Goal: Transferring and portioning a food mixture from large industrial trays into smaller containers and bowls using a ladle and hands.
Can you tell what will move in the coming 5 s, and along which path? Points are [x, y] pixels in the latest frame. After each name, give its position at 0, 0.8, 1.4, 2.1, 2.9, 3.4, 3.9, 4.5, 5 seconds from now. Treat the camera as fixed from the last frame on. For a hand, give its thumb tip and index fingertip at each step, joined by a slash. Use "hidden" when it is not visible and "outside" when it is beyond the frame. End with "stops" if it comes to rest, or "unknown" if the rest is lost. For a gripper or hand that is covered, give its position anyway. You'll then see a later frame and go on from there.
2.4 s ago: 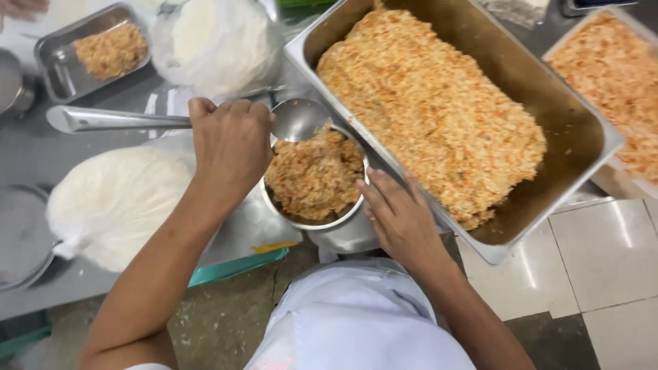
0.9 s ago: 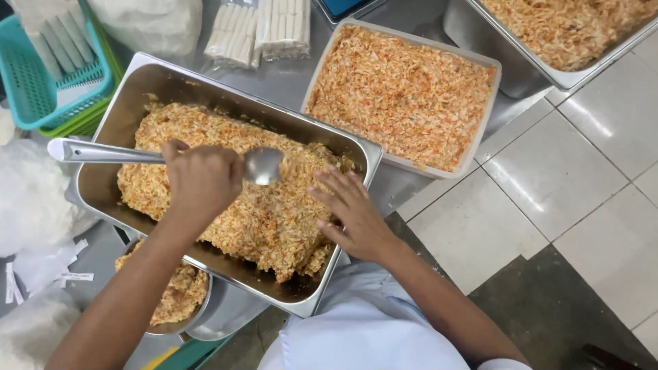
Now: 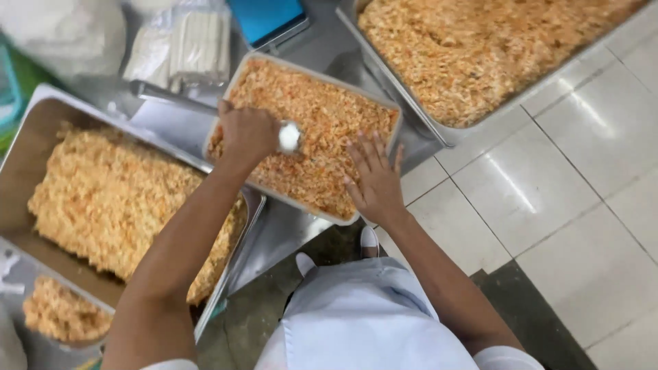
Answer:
long metal serving spoon: [218, 112] [199, 58] [298, 167] [266, 67] [247, 57] [253, 150] [209, 76] [230, 115] [167, 110]
left hand: [279, 127]/[268, 135] [247, 82]/[245, 89] [286, 151]/[287, 156] [268, 79]/[257, 79] [275, 76]/[267, 83] [273, 149]/[273, 149] [218, 92]/[218, 93] [241, 117]/[231, 133] [200, 139]/[195, 140]
right hand: [344, 177]/[347, 144] [331, 173]/[332, 130] [337, 170]/[334, 127] [335, 173]/[335, 131] [332, 173]/[333, 131] [331, 174]/[335, 132] [333, 172]/[337, 130] stops

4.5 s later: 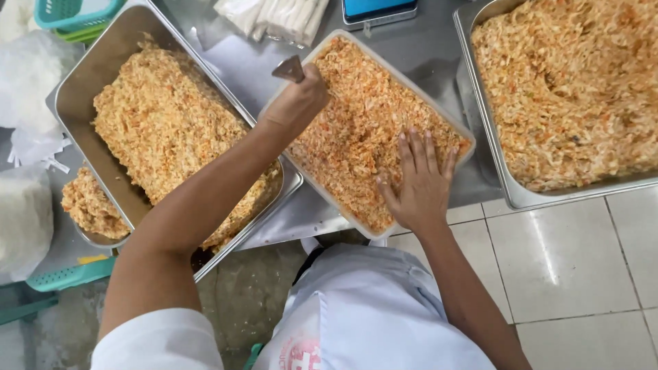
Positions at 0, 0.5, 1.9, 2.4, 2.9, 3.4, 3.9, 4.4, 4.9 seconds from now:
long metal serving spoon: [300, 78] [243, 52] [262, 94] [308, 83] [315, 114] [272, 84] [288, 143] [317, 167] [309, 130]
left hand: [310, 84]/[294, 97] [263, 92]/[257, 91] [275, 136]/[282, 133] [312, 136]/[302, 130] [319, 151]/[317, 152] [318, 118]/[314, 124] [357, 150]/[342, 159] [378, 174]/[365, 186] [380, 140]/[362, 147]
right hand: [378, 176]/[402, 134] [378, 176]/[402, 133] [380, 179]/[402, 138] [379, 178]/[403, 136] [378, 179]/[397, 141] [398, 180]/[410, 145] [404, 197]/[414, 162] [413, 205]/[417, 179] [422, 190]/[446, 151]

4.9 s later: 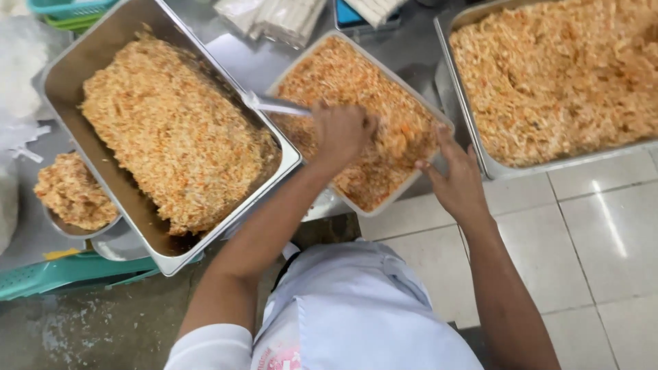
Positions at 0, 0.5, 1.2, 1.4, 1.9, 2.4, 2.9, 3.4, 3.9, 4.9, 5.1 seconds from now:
long metal serving spoon: [311, 112] [286, 80] [291, 106] [299, 118] [265, 85] [17, 121] outside outside outside outside outside
scoop of orange filling: hidden hidden hidden [372, 148] [356, 86] [92, 105] outside hidden hidden hidden hidden
left hand: [376, 122]/[359, 130] [347, 100]/[329, 110] [345, 130]/[330, 133] [351, 137]/[337, 146] [320, 83]/[316, 100] [68, 100]/[47, 131] [0, 196]/[6, 197] outside outside outside/[7, 205] outside
right hand: [415, 162]/[435, 128] [404, 181]/[428, 150] [394, 177]/[395, 149] [394, 174]/[398, 145] [393, 118]/[406, 84] [185, 151]/[176, 118] outside [11, 192]/outside [10, 203]/outside outside [12, 177]/outside

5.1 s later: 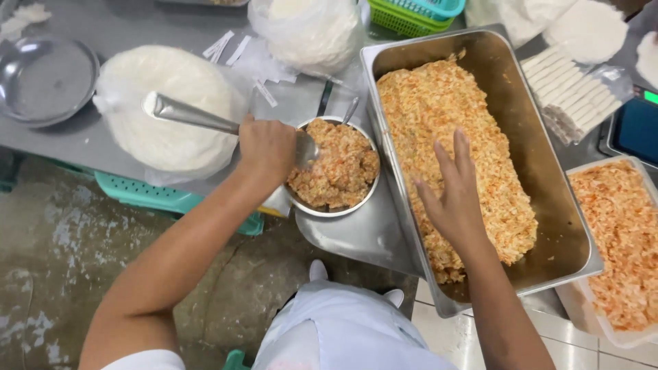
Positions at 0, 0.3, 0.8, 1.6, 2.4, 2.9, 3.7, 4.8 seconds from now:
long metal serving spoon: [236, 128] [256, 158] [448, 211] outside outside outside outside outside
left hand: [285, 142]/[286, 148] [305, 148]/[295, 156] [494, 203]/[472, 207] outside outside outside outside outside
right hand: [416, 180]/[436, 138] [484, 230]/[507, 194] outside outside outside outside outside outside

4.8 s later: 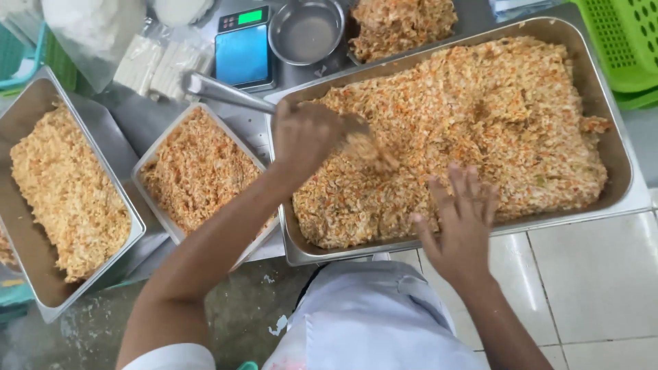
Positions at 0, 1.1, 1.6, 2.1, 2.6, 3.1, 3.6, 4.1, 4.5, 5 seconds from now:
long metal serving spoon: [276, 109] [312, 97] [334, 121] [324, 98] [378, 59] [354, 89] [308, 89] [346, 72] [336, 98] [313, 129]
scoop of orange filling: hidden hidden hidden hidden hidden hidden [394, 137] [414, 146] [425, 157] [409, 153]
left hand: [321, 123]/[322, 134] [340, 127]/[341, 135] [377, 140]/[369, 146] [377, 135]/[360, 137] [392, 87]/[390, 89] [396, 126]/[378, 127] [376, 110]/[358, 115] [387, 89]/[385, 99] [368, 118]/[365, 130] [356, 150]/[352, 159]
right hand: [418, 210]/[433, 176] [453, 193]/[476, 161] [452, 197]/[475, 165] [456, 196]/[477, 164] [458, 194]/[478, 160] [454, 196]/[478, 163] [456, 195]/[477, 164] [459, 197]/[479, 167] [452, 199]/[475, 168] [445, 176]/[434, 126]

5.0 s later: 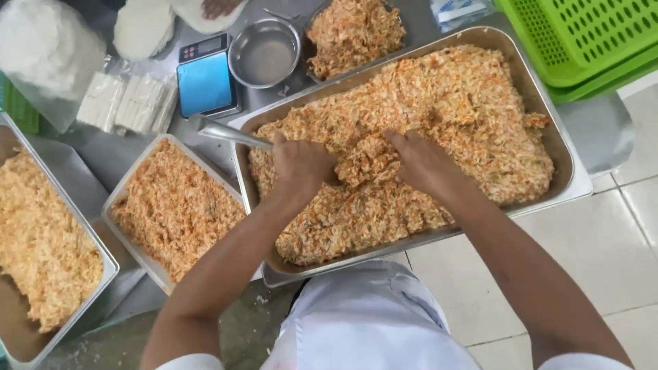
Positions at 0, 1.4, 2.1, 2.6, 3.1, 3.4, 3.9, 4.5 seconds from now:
long metal serving spoon: [272, 146] [292, 143] [269, 146] [178, 204] outside outside outside outside
scoop of orange filling: [365, 160] [364, 158] [341, 139] [224, 192] [0, 300] outside outside outside
left hand: [317, 162]/[315, 171] [340, 151]/[332, 161] [313, 130]/[304, 155] [207, 189]/[219, 198] [9, 292]/[31, 296] outside outside outside
right hand: [403, 178]/[388, 132] [392, 171]/[385, 145] [406, 146]/[404, 112] [306, 176]/[288, 177] [90, 266]/[76, 280] [17, 308]/outside outside outside

